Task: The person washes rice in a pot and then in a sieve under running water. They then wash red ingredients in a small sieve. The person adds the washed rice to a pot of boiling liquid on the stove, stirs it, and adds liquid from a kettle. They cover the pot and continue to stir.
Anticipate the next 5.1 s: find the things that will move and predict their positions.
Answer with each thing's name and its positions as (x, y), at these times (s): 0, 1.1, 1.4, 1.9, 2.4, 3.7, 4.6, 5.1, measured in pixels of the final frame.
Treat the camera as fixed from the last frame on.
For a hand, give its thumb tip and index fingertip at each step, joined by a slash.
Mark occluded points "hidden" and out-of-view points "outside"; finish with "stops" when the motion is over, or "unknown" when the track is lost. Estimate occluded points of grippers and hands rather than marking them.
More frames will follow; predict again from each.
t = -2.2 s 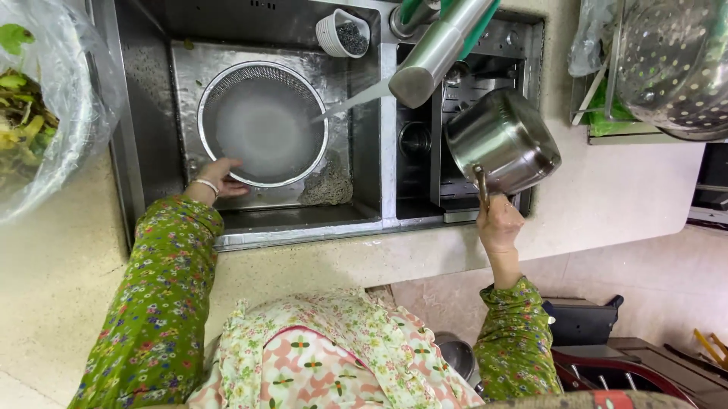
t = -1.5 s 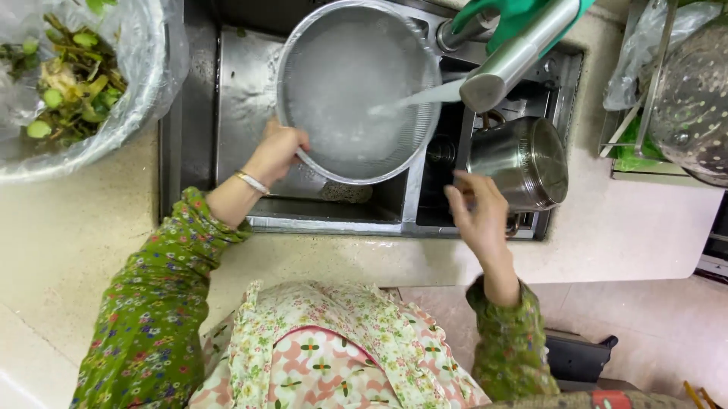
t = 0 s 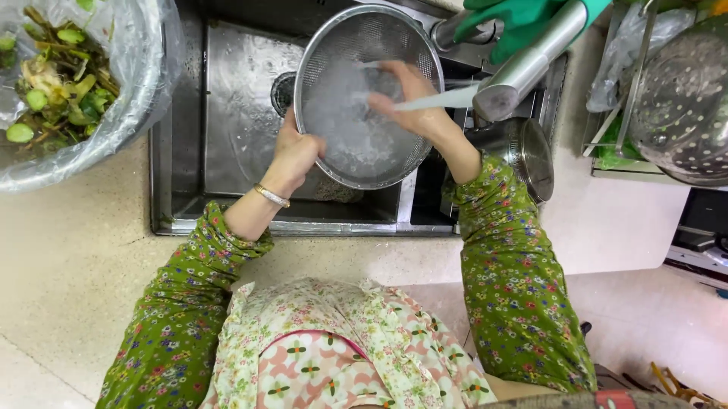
large steel mesh sieve with rice: (369, 98) (384, 107) (378, 99) (380, 108) (387, 111) (380, 86) (389, 103) (389, 112)
left hand: (319, 149)/(312, 105) (330, 157)/(323, 114) (328, 149)/(322, 107) (332, 157)/(324, 113) (335, 155)/(330, 116) (333, 141)/(322, 92) (338, 151)/(328, 106) (334, 155)/(331, 112)
right hand: (366, 104)/(372, 68) (359, 147)/(336, 118) (371, 105)/(361, 85) (344, 135)/(351, 106) (361, 134)/(349, 94) (361, 142)/(384, 84) (365, 90)/(366, 77) (374, 121)/(369, 96)

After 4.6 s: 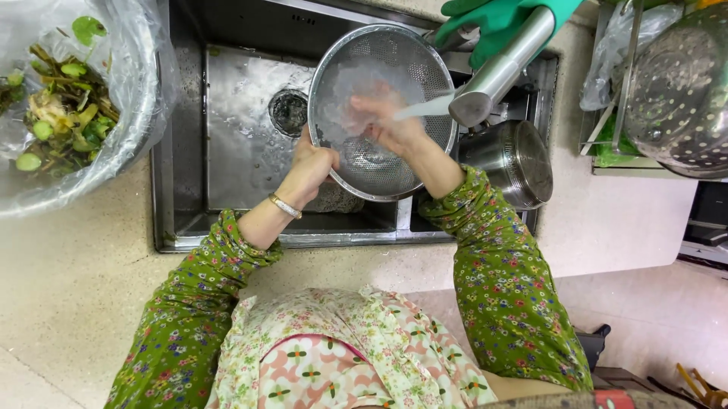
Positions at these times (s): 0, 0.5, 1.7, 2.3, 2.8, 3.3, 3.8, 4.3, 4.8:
large steel mesh sieve with rice: (381, 112) (382, 121) (372, 110) (358, 106) (374, 109) (385, 114) (375, 103) (390, 112) (363, 117)
left hand: (334, 162)/(323, 119) (330, 165)/(325, 125) (320, 162)/(317, 131) (313, 157)/(303, 126) (323, 157)/(317, 116) (332, 160)/(328, 121) (323, 151)/(320, 112) (334, 156)/(329, 119) (322, 165)/(309, 129)
right hand: (356, 102)/(357, 89) (367, 131)/(362, 107) (367, 170)/(332, 144) (361, 145)/(352, 104) (354, 133)/(353, 95) (360, 144)/(349, 115) (348, 160)/(339, 127) (342, 152)/(328, 117) (331, 156)/(331, 119)

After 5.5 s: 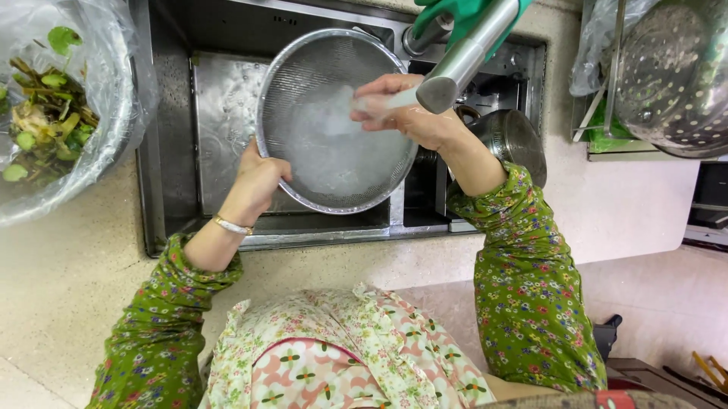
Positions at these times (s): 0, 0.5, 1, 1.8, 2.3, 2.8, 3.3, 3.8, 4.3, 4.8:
large steel mesh sieve with rice: (338, 120) (362, 131) (437, 165) (445, 187) (399, 200) stops
small sieve with red handle: hidden hidden hidden outside (516, 89) (192, 301) (50, 288) outside stops
left hand: (288, 173)/(281, 135) (303, 181)/(295, 144) (364, 202)/(361, 172) (372, 199)/(359, 175) (361, 183)/(329, 160) (99, 329)/(61, 324) outside (26, 360)/(15, 352) (37, 215)/(45, 195) (3, 173)/(5, 157)
right hand: (370, 104)/(359, 102) (460, 63)/(457, 54) unknown

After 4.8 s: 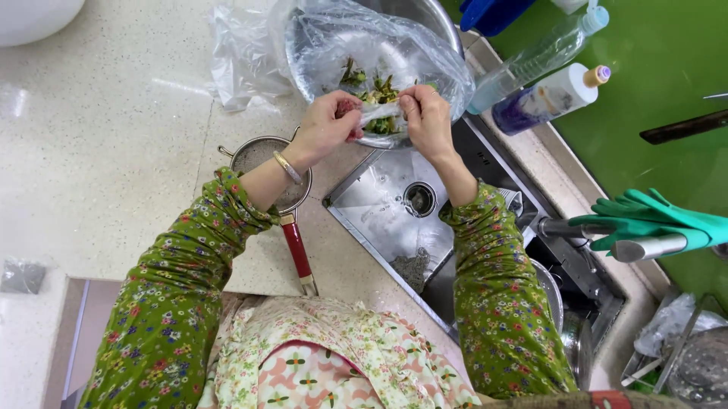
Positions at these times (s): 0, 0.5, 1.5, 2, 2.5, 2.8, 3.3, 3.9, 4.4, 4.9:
small clear packet for red berries: (377, 111) (366, 101) (265, 174) (297, 160) (289, 155) (287, 160) (296, 153) (306, 161) (301, 154) (301, 162)
red goji berries: (347, 110) (343, 93) (238, 188) (274, 168) (270, 165) (255, 185) (248, 187) stops
left hand: (359, 109)/(363, 105) (357, 95)/(358, 92) (281, 175)/(265, 146) (285, 170)/(284, 161) (274, 161)/(283, 147) (287, 160)/(288, 143) (287, 162)/(280, 149) (276, 166)/(278, 151) (266, 157)/(277, 145) (286, 171)/(274, 155)
right hand: (404, 97)/(402, 95) (385, 96)/(381, 87) (283, 163)/(281, 153) (331, 141)/(324, 137) (306, 149)/(309, 140) (302, 152)/(299, 148) (311, 154)/(312, 146) (315, 150)/(315, 146) (321, 151)/(321, 145) (304, 153)/(307, 142)

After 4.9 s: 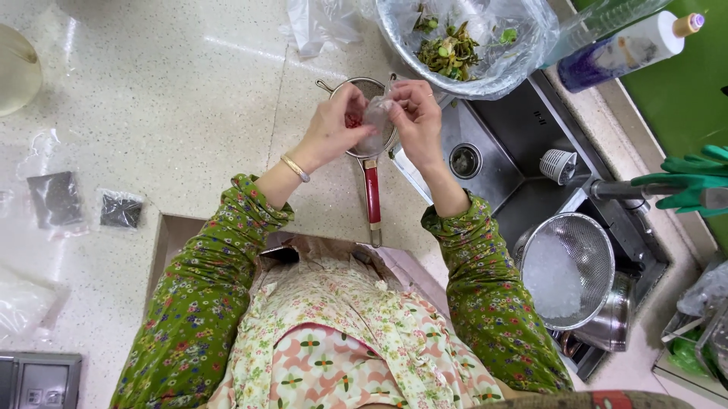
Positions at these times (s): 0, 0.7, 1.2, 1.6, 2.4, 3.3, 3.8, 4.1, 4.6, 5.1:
small sieve with red handle: (363, 118) (363, 118) (363, 118) (357, 120) (561, 178) (570, 177) (582, 189) (571, 183) (579, 183) (604, 168)
small clear packet for red berries: (378, 116) (384, 107) (427, 84) (464, 52) stops
red goji berries: (354, 120) (354, 120) (354, 120) (358, 125) (597, 183) (612, 185) (622, 186) (604, 179) (617, 174) (641, 161)
left hand: (369, 124)/(359, 106) (367, 121)/(363, 116) (335, 134)/(343, 120) (379, 197)/(368, 189) (521, 194)/(514, 200) (626, 200)/(627, 199) (556, 192)/(548, 174) (537, 194)/(523, 187) (545, 190)/(531, 181) (565, 179)/(548, 172)
right hand: (387, 106)/(391, 94) (397, 103)/(408, 87) (448, 73)/(448, 64) (498, 110)/(519, 87) (647, 235)/(653, 234) (601, 201)/(596, 203) (606, 208)/(603, 207) (560, 178)/(573, 172) (589, 197)/(583, 183) (629, 157)/(621, 154)

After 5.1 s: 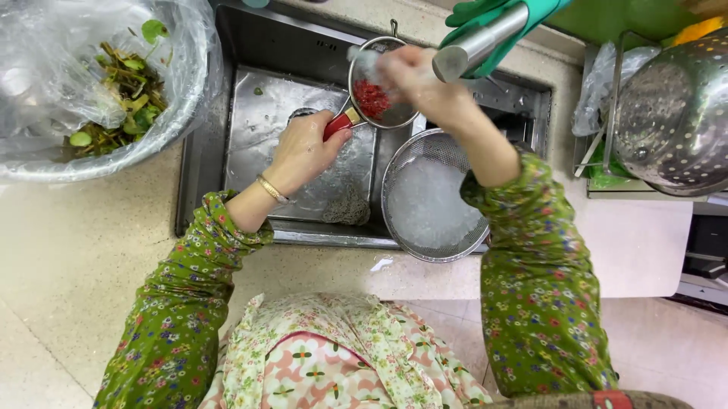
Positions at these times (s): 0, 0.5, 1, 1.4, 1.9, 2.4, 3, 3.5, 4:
small sieve with red handle: (387, 83) (378, 89) (380, 92) (383, 89) (381, 93) (373, 91) (378, 92) stops
red goji berries: (370, 97) (357, 103) (357, 101) (356, 89) (355, 107) (363, 121) (361, 114) (360, 108) (360, 115)
right hand: (388, 67)/(386, 60) (361, 106)/(363, 91) (365, 101)/(363, 90) (354, 91)/(359, 86) (363, 98)/(367, 93) (358, 96)/(362, 92) (357, 103)/(355, 97) (354, 113)/(357, 101) (353, 115)/(360, 103)

